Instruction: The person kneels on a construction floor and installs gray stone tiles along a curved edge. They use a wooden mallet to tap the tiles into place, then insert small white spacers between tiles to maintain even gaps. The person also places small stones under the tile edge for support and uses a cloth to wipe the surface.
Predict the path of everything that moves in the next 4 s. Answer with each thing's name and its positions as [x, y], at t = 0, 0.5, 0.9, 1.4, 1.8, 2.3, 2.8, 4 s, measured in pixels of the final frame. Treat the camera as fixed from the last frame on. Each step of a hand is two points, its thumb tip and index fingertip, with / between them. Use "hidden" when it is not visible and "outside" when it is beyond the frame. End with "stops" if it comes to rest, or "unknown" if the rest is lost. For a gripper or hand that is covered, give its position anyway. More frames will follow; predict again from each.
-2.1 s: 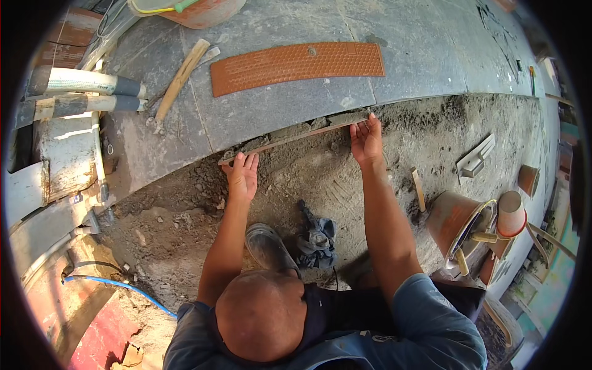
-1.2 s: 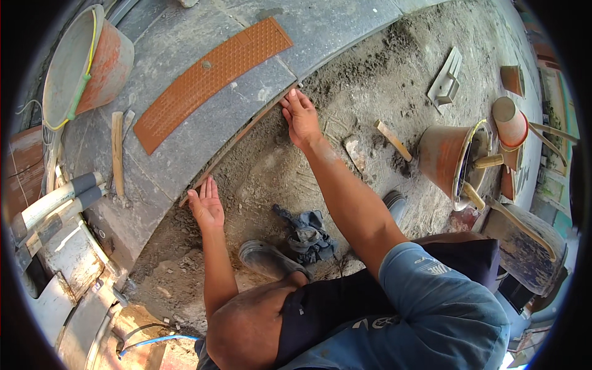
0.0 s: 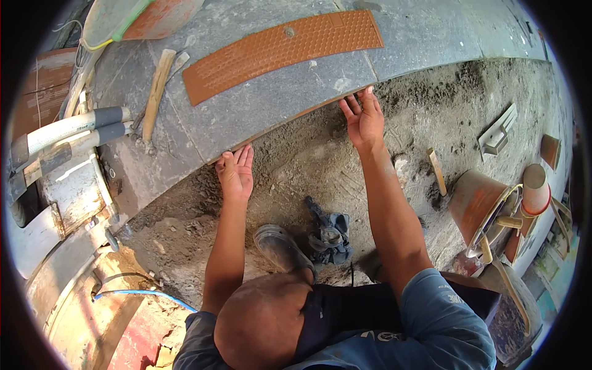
long narrow tile strip: [289, 119] [287, 123] [285, 126] [286, 116] [277, 120] [284, 131] hidden [289, 120]
left hand: [223, 155]/[228, 150] [226, 154]/[234, 151] [227, 156]/[235, 150] [211, 153]/[229, 146] [211, 152]/[226, 149] [228, 161]/[234, 155] [240, 160]/[232, 157] [220, 156]/[232, 152]
right hand: [368, 89]/[360, 86] [373, 90]/[361, 84] [373, 90]/[361, 84] [347, 93]/[343, 92] [336, 96]/[336, 96] [351, 100]/[348, 96] [361, 98]/[354, 94] [345, 97]/[344, 95]

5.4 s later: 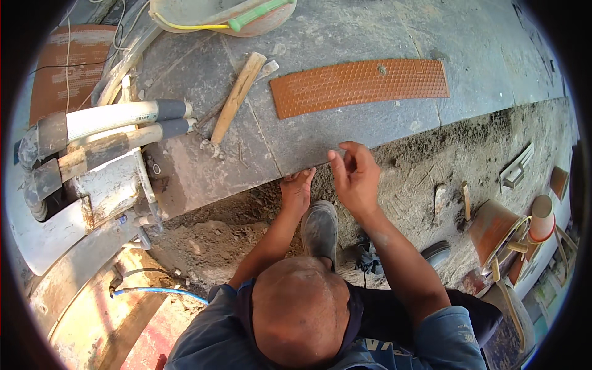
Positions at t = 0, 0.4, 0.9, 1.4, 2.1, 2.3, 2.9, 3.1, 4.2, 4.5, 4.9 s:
wooden-handled hammer: [232, 105] [232, 105] [252, 107] [297, 125] [436, 215] [387, 222] [365, 201] [364, 202] [375, 193] stops
left hand: [306, 171]/[302, 165] [314, 169]/[310, 160] [308, 166]/[306, 165] [301, 166]/[300, 161] [289, 170]/[298, 160] [290, 168]/[302, 159] [291, 161]/[302, 157] [291, 162]/[301, 158] [284, 156]/[298, 153] [284, 156]/[298, 153] unknown
right hand: [330, 159]/[337, 148] [224, 182]/[215, 154] [224, 158]/[220, 144] [256, 194]/[229, 174] [448, 248]/[443, 249] [401, 243]/[396, 248] [378, 223]/[378, 228] [377, 223]/[377, 229] [383, 214]/[382, 220] stops

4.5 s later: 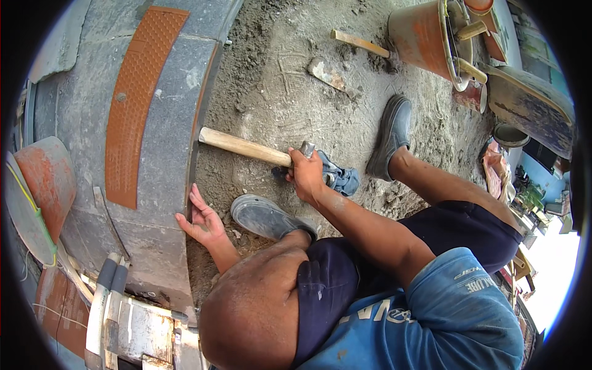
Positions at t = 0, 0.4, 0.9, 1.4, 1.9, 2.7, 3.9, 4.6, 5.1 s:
wooden-handled hammer: [255, 151] [256, 149] [258, 145] [282, 145] stops
right hand: [291, 149]/[300, 151] [294, 146]/[300, 149] [296, 143]/[301, 145] [267, 105]/[276, 95] [209, 89]/[201, 100] [208, 96]/[201, 100] [214, 92]/[207, 96] [210, 93]/[203, 97] [214, 106]/[214, 100]

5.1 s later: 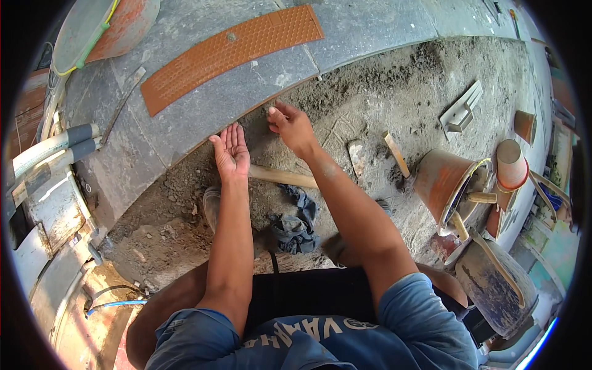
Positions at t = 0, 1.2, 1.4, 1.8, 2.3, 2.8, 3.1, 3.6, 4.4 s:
wooden-handled hammer: [296, 179] [298, 193] [293, 184] [278, 174] [266, 167] [275, 174] [269, 173] [260, 170] [263, 170]
left hand: [208, 138]/[226, 128] [203, 149]/[233, 128] [203, 149]/[233, 129] [204, 150]/[233, 129] [202, 153]/[233, 131] [205, 152]/[236, 130] [202, 151]/[233, 131] [201, 151]/[231, 130] [196, 148]/[227, 127]
right hand: [273, 110]/[274, 106] [334, 204]/[337, 210] [323, 206]/[323, 212] [305, 198]/[305, 204] [299, 191]/[299, 198] [303, 198]/[303, 205] [299, 197]/[301, 202] [291, 194]/[295, 200] [292, 191]/[295, 196]

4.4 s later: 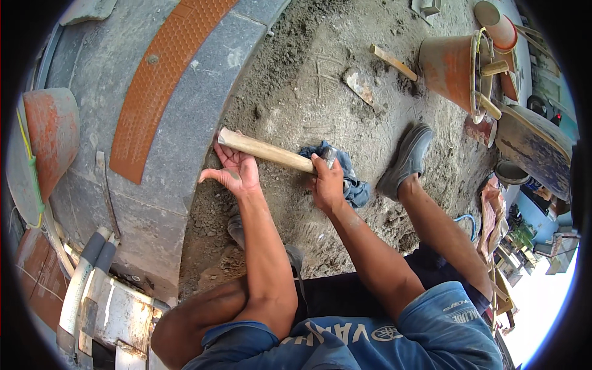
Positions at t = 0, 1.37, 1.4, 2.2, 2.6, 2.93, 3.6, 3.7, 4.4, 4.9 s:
wooden-handled hammer: [276, 154] [301, 163] [299, 163] [280, 168] [274, 163] [273, 160] [278, 154] [279, 153] [291, 130] [280, 135]
right hand: [316, 156]/[321, 159] [333, 174]/[332, 178] [334, 175]/[332, 179] [316, 170]/[321, 173] [317, 166]/[323, 170] [314, 163]/[320, 167] unknown

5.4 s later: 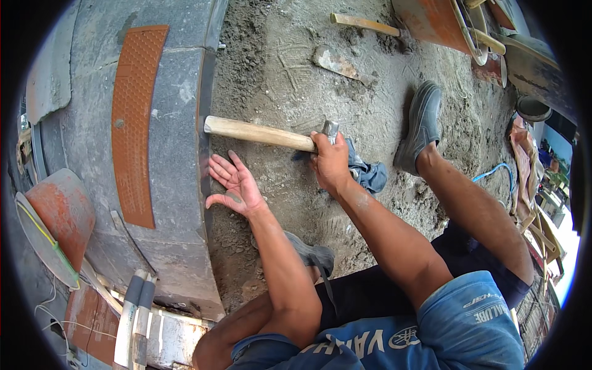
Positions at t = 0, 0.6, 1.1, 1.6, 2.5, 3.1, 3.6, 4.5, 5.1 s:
wooden-handled hammer: [270, 136] [267, 134] [273, 117] [271, 126] [273, 130] [275, 125] [279, 120] [306, 105] [249, 281]
right hand: [317, 133]/[323, 135] [314, 130]/[320, 131] [320, 122]/[326, 125] [319, 124]/[325, 128] [322, 127]/[330, 130] [323, 126]/[330, 129] [327, 124]/[334, 127] [349, 104]/[352, 110] [343, 341]/[302, 325]

